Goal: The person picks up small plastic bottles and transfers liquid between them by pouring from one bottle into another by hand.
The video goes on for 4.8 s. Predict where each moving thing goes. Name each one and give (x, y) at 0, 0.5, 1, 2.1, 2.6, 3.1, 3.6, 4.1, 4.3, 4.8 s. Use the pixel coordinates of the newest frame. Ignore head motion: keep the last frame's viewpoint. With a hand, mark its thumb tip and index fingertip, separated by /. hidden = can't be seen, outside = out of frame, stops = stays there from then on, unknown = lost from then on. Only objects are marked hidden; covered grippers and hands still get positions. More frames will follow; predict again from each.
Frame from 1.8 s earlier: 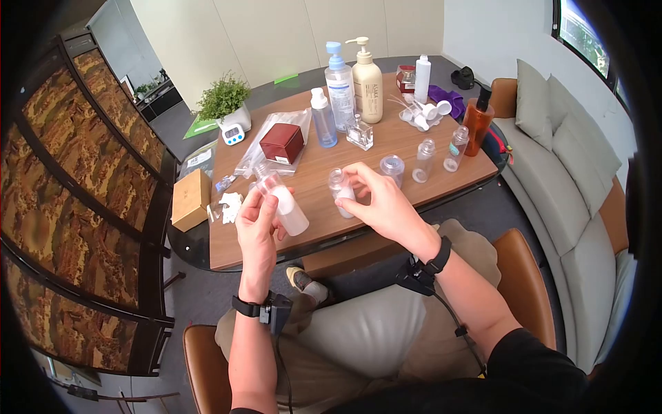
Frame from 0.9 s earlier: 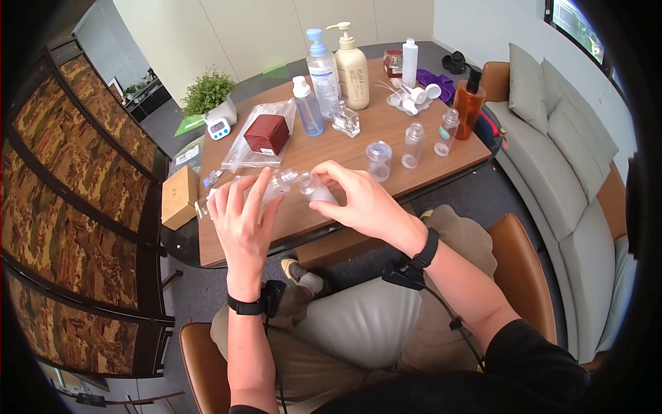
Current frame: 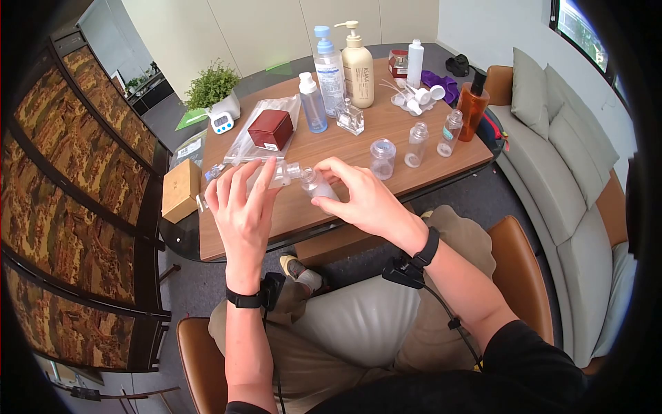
small clear plastic bottle: (267, 175) (267, 174) (266, 171) hidden (264, 166) (263, 163) (263, 159) stops

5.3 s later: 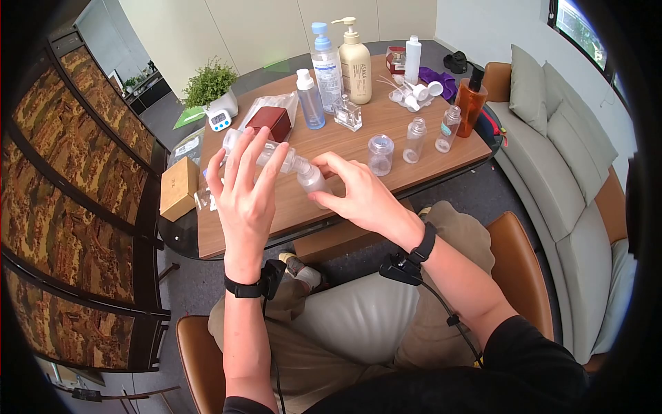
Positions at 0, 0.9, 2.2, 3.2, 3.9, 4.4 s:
small clear plastic bottle: (264, 151) (264, 151) hidden (261, 140) (265, 138) (265, 144)

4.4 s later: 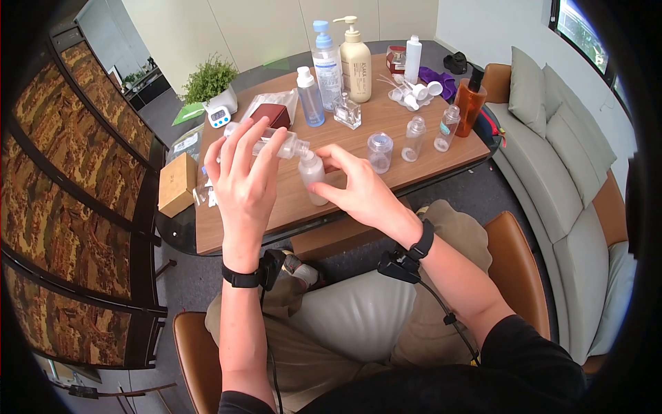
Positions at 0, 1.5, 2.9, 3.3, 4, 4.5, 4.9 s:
small clear plastic bottle: (265, 140) (300, 166) stops
small bottle of white liquid: (313, 177) (338, 149) (407, 96) (422, 119) (402, 153) stops
wide-mouth bluish clear bottle: (380, 152) (380, 152) (380, 152) (380, 152) (367, 163) stops
left hand: (268, 155)/(280, 130) (300, 166)/(291, 151) (339, 190)/(328, 182) (380, 175)/(351, 146) (375, 176)/(355, 158) stops
right hand: (310, 188)/(312, 159) (332, 158)/(340, 129) (399, 98)/(406, 75) (417, 121)/(423, 98) (395, 165)/(398, 139) (394, 164)/(392, 138) (397, 164)/(391, 134)

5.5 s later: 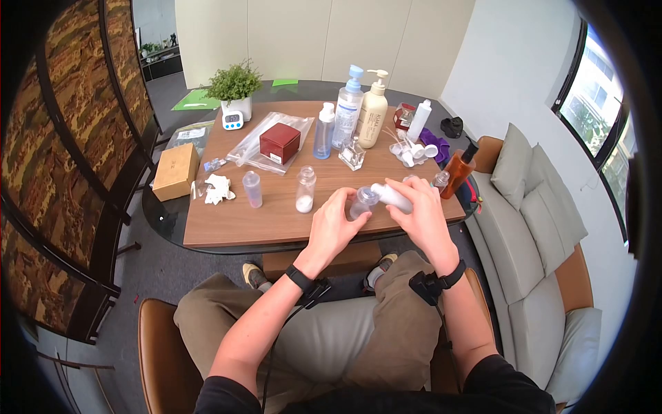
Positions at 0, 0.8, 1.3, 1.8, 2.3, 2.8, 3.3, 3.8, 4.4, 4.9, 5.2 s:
small clear plastic bottle: (305, 189) (305, 189) (305, 189) (305, 189) (305, 189) (305, 189) (305, 189) (305, 189) (305, 189) (304, 186) (275, 176)
small bottle of white liquid: (393, 198) (395, 197) (395, 196) (395, 197) (395, 197) (394, 196) (394, 196) (397, 193) (350, 161) (349, 178) (329, 196)
left hand: (368, 214)/(354, 195) (368, 213)/(355, 195) (369, 214)/(354, 195) (369, 214)/(354, 195) (368, 213)/(355, 194) (367, 213)/(353, 194) (368, 213)/(353, 192) (367, 212)/(353, 190) (291, 193)/(271, 173) (312, 196)/(294, 183) (285, 188)/(270, 161)
right hand: (392, 210)/(390, 183) (393, 209)/(389, 182) (393, 209)/(389, 181) (394, 208)/(387, 181) (394, 207)/(387, 181) (394, 207)/(388, 180) (395, 205)/(387, 179) (388, 203)/(394, 178) (348, 162)/(352, 138) (348, 178)/(353, 157) (323, 204)/(331, 176)

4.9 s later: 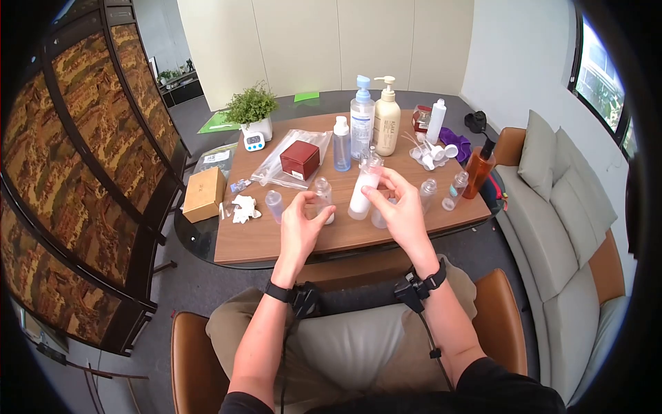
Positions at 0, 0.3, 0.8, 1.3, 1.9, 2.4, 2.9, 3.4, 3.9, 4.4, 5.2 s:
small clear plastic bottle: (324, 200) (291, 194) (290, 192) (284, 188) (286, 184) (288, 182) (287, 180) (292, 179) (306, 172) (318, 169) (319, 172)
small bottle of white liquid: (364, 189) (345, 208) (329, 217) (327, 218) (327, 217) (328, 218) (327, 216) (329, 218) (334, 213) (337, 213) (341, 211)
left hand: (332, 209)/(314, 198) (302, 204)/(286, 181) (283, 205)/(285, 178) (276, 200)/(289, 174) (277, 197)/(294, 170) (275, 198)/(298, 170) (275, 199)/(299, 171) (279, 197)/(305, 171) (289, 191)/(318, 167) (302, 189)/(331, 167) (297, 191)/(331, 163)
right hand: (363, 189)/(367, 168) (340, 217)/(346, 189) (324, 226)/(329, 200) (323, 227)/(328, 201) (323, 227)/(328, 201) (323, 227)/(328, 202) (323, 227)/(328, 202) (325, 227)/(329, 203) (329, 223)/(333, 199) (332, 225)/(338, 201) (337, 223)/(342, 200)

